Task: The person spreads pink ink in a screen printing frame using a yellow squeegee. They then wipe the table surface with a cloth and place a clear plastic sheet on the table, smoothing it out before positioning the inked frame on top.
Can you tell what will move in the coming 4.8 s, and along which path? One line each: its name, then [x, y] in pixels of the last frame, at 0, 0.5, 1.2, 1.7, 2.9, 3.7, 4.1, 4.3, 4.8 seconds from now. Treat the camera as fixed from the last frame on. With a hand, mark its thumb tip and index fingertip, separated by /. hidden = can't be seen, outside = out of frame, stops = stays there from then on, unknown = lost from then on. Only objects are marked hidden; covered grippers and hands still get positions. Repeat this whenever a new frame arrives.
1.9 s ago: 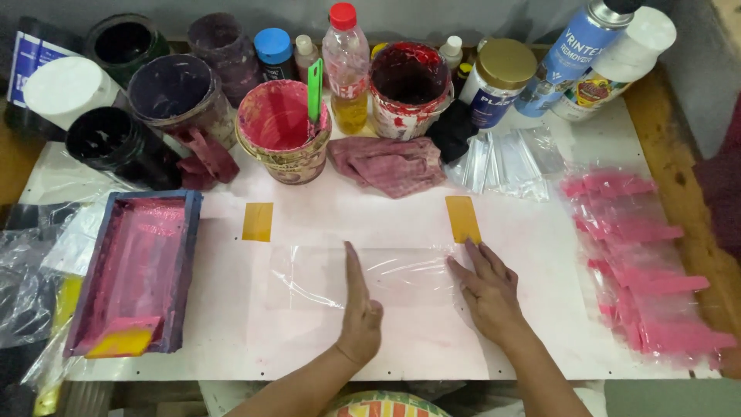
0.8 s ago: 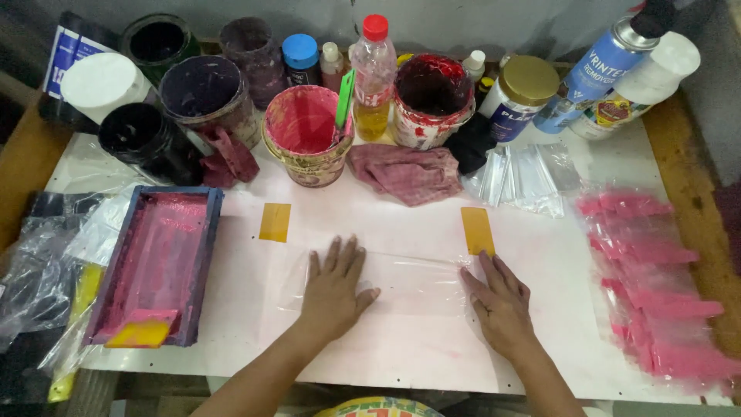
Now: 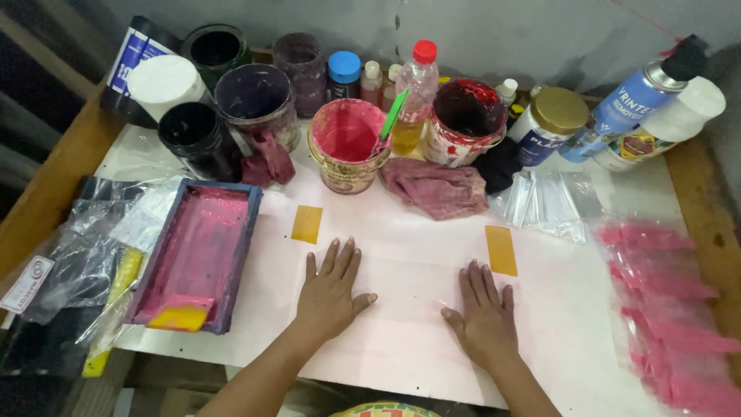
blue screen printing frame with pink ink and yellow squeegee: [197, 255] [197, 255] [206, 255] [212, 254] [289, 273] [454, 302] [441, 307] [447, 303] [438, 303]
left hand: [374, 295]/[357, 251] [363, 296]/[336, 252] [134, 276]/[147, 276] [148, 261]/[154, 266] [238, 301]/[234, 286] [420, 323]/[416, 309] [406, 321]/[404, 312] [409, 322]/[408, 312] [397, 320]/[397, 314]
right hand: [445, 309]/[464, 271] [453, 313]/[470, 276] [256, 273]/[264, 259] [239, 270]/[245, 266] [329, 300]/[328, 293] [506, 341]/[504, 318] [499, 343]/[492, 320] [505, 344]/[502, 320] [502, 348]/[495, 318]

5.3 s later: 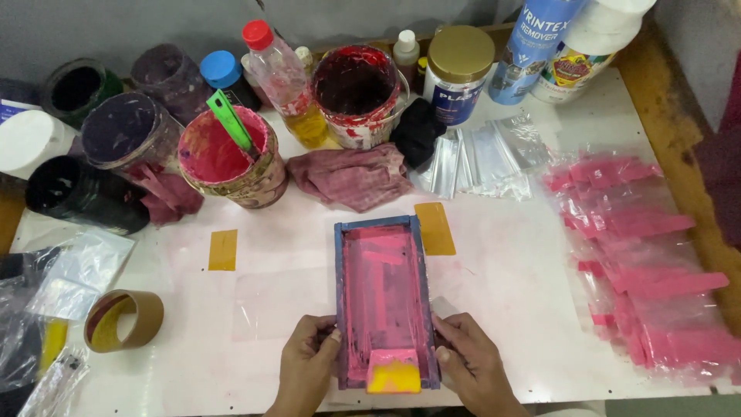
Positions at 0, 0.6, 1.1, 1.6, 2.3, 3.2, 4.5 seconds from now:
blue screen printing frame with pink ink and yellow squeegee: [386, 302] [384, 300] [397, 298] [416, 295] [419, 295] [422, 293] [415, 293]
left hand: [336, 332]/[339, 324] [335, 331]/[339, 323] [351, 333]/[353, 322] [370, 335]/[373, 314] [372, 345]/[385, 316] [371, 348]/[383, 313] [371, 341]/[379, 313]
right hand: [442, 351]/[433, 315] [438, 349]/[432, 309] [455, 342]/[448, 309] [476, 336]/[469, 305] [484, 335]/[479, 303] [483, 334]/[483, 307] [477, 337]/[469, 304]

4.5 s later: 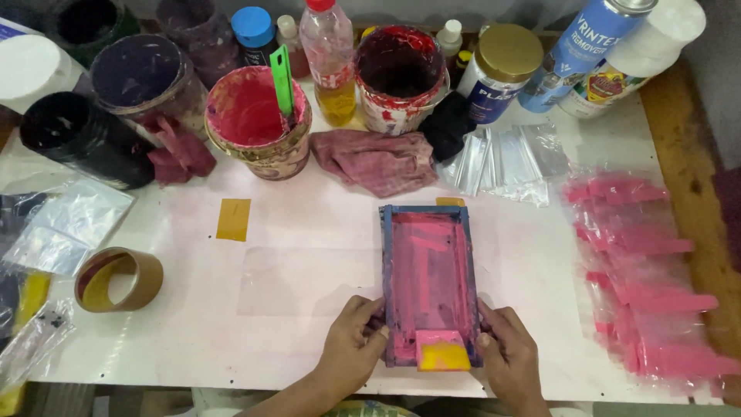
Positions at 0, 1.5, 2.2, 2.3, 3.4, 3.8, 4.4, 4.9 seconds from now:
left hand: [385, 328]/[393, 300] [388, 329]/[393, 299] [386, 331]/[395, 300] [387, 330]/[396, 302] [387, 330]/[391, 302] [387, 330]/[391, 303] [390, 325]/[396, 307] [356, 321]/[360, 298]
right hand: [485, 333]/[480, 300] [487, 329]/[482, 299] [488, 330]/[483, 302] [487, 331]/[483, 303] [488, 329]/[484, 303] [486, 329]/[485, 303] [478, 324]/[481, 300] [472, 322]/[477, 294]

